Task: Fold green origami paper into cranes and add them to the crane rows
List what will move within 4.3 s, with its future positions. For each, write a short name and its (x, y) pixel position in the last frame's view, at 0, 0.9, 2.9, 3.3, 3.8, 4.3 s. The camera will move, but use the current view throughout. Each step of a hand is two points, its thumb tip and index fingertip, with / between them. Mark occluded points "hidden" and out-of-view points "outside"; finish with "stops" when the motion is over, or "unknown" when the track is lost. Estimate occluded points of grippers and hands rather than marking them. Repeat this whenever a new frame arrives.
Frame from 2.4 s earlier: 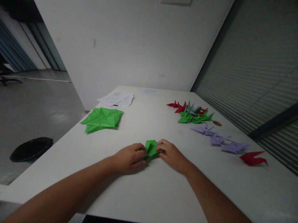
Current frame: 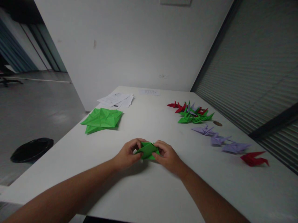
left hand: (144, 154)/(139, 151) (143, 149)/(141, 144) (144, 152)/(142, 140) (144, 158)/(143, 140) (144, 159)/(144, 140) (143, 154)/(144, 144)
right hand: (152, 153)/(151, 152) (154, 149)/(157, 151) (153, 156)/(154, 142) (155, 152)/(155, 142) (157, 147)/(156, 146) (157, 151)/(150, 143)

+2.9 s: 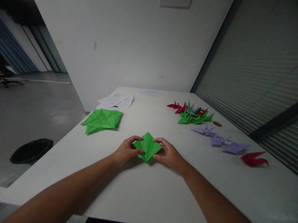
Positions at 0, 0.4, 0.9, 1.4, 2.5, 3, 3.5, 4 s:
partly folded green origami paper: (148, 147) (148, 147) (148, 148) (148, 148) (147, 150) (147, 154) stops
left hand: (144, 152)/(142, 141) (144, 158)/(143, 141) (144, 159)/(144, 141) (143, 155)/(144, 144) (141, 151)/(141, 146) (139, 152)/(143, 148) (141, 145)/(143, 140) (145, 151)/(142, 145)
right hand: (153, 157)/(153, 142) (155, 152)/(155, 143) (156, 148)/(156, 146) (157, 151)/(150, 143) (158, 151)/(152, 147) (155, 150)/(152, 149) (156, 152)/(152, 150) (156, 148)/(151, 147)

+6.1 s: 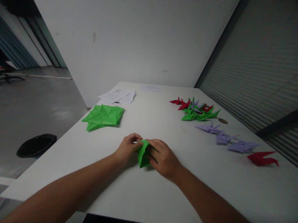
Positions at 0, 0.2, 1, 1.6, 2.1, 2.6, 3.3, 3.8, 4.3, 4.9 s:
partly folded green origami paper: (144, 154) (143, 154) (141, 157) (141, 156) (149, 149) (146, 147) (148, 149) (148, 150) (148, 152) (147, 153)
left hand: (145, 143)/(142, 141) (145, 143)/(141, 139) (145, 145)/(143, 142) (142, 138)/(142, 138) (142, 161)/(147, 159) (138, 160)/(145, 156) (138, 161)/(149, 159) (137, 162)/(148, 162) (137, 162)/(149, 164) (137, 164)/(148, 165)
right hand: (149, 156)/(142, 148) (149, 156)/(143, 151) (149, 158)/(144, 157) (148, 158)/(148, 161) (155, 153)/(154, 156) (160, 159)/(149, 154) (158, 149)/(155, 150) (157, 148)/(155, 151) (155, 152)/(153, 152) (152, 159)/(149, 151)

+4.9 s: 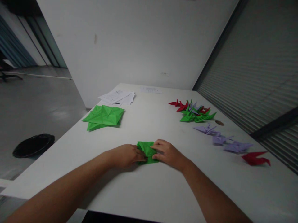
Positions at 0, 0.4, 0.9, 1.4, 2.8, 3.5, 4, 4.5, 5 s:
partly folded green origami paper: (148, 152) (148, 152) (151, 153) (151, 153) (151, 159) (151, 159) (151, 159) (151, 155) (151, 155)
left hand: (137, 162)/(148, 163) (139, 163)/(150, 165) (139, 167)/(150, 168) (138, 165)/(152, 168) (135, 164)/(148, 172) (135, 164)/(146, 173) (135, 165)/(146, 173) (135, 166)/(148, 170) (135, 166)/(147, 171)
right hand: (152, 157)/(149, 149) (149, 150)/(152, 149) (151, 146)/(153, 147) (155, 143)/(157, 144) (163, 148)/(163, 147) (162, 151)/(162, 150) (161, 147)/(161, 147) (154, 148)/(156, 149) (153, 151)/(156, 151)

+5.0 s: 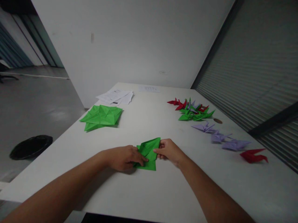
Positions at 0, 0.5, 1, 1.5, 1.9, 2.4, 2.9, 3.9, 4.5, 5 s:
left hand: (133, 166)/(145, 171) (132, 167)/(145, 169) (133, 169)/(148, 167) (138, 149)/(140, 137) (137, 149)/(141, 143) (138, 147)/(138, 149) (138, 149)/(139, 146) (144, 147)/(142, 145) (142, 145)/(143, 144) (143, 150)/(142, 148)

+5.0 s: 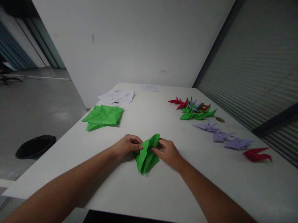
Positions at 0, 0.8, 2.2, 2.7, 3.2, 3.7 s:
partly folded green origami paper: (147, 155) (147, 154) (147, 152) (151, 152) (151, 149) (152, 149)
left hand: (144, 149)/(143, 146) (146, 146)/(140, 147) (146, 145)/(139, 145) (149, 151)/(144, 141) (148, 156)/(146, 141) (150, 159)/(149, 145)
right hand: (153, 149)/(153, 149) (150, 148)/(153, 149) (147, 149)/(149, 146) (149, 146)/(150, 148) (151, 143)/(151, 144) (151, 143)/(153, 145)

